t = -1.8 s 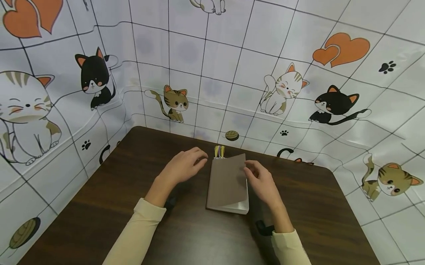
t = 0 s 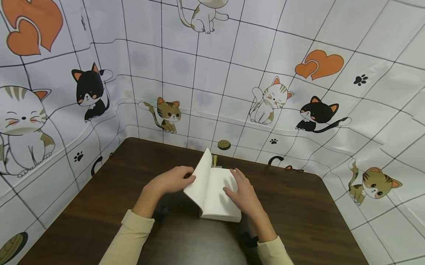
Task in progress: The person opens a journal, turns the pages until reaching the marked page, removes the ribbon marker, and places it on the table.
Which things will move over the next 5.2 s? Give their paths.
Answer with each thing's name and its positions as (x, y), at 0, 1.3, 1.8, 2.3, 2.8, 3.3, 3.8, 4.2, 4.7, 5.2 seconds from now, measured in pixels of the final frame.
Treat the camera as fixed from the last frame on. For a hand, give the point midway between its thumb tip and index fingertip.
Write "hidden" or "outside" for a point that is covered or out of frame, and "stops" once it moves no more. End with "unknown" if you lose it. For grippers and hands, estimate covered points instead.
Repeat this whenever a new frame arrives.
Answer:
right hand: (224, 178) (221, 176) (197, 192) (205, 191) (217, 206) (219, 202) (226, 193) (225, 180) (203, 194) (199, 195)

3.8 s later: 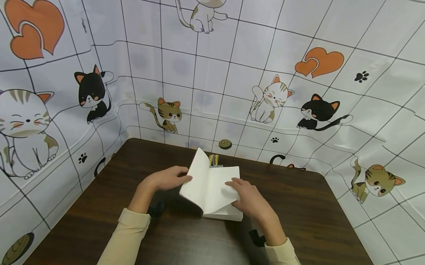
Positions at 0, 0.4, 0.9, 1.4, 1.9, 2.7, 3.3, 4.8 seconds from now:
left hand: (190, 178) (190, 177) (190, 175) (190, 179) (183, 182) (178, 181) (178, 181) (184, 178)
right hand: (227, 192) (227, 179) (205, 193) (201, 194) (204, 198) (216, 205) (219, 203) (197, 196)

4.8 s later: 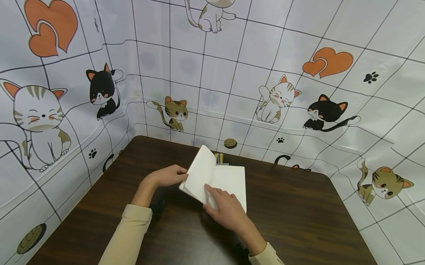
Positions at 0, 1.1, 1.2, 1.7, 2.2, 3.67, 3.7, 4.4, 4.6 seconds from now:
right hand: (202, 194) (214, 200) (216, 201) (219, 200) (221, 202) (224, 179) (223, 179) (205, 192) (205, 193)

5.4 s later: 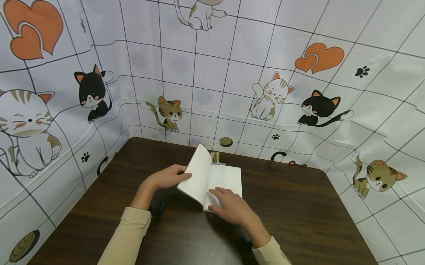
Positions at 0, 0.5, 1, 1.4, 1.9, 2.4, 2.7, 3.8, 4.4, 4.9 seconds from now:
green and blue bookmark with yellow tassel: hidden hidden hidden hidden (218, 195) (218, 195) (218, 195) (218, 195) (216, 183) (215, 183)
right hand: (207, 197) (215, 202) (216, 201) (221, 198) (221, 184) (215, 179) (206, 187) (203, 191) (220, 184) (221, 186)

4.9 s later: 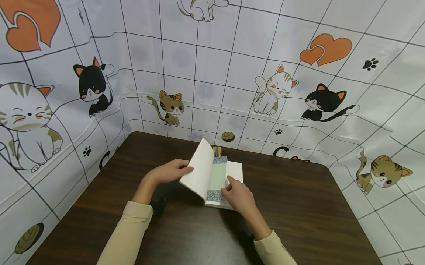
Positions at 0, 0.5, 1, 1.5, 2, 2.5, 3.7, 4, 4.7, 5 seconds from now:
green and blue bookmark with yellow tassel: (217, 179) (216, 178) (220, 175) (239, 165) (253, 166) (253, 173) (251, 178) stops
right hand: (222, 182) (222, 182) (225, 179) (244, 170) (259, 171) (258, 176) (257, 177) (247, 175) (223, 192) (222, 195)

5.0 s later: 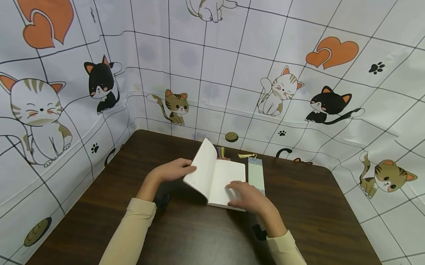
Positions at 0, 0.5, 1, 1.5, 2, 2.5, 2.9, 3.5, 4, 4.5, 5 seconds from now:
right hand: (226, 195) (226, 196) (232, 190) (234, 171) (224, 176) (210, 185) (206, 188) (206, 189) (211, 192) (218, 193) (220, 195)

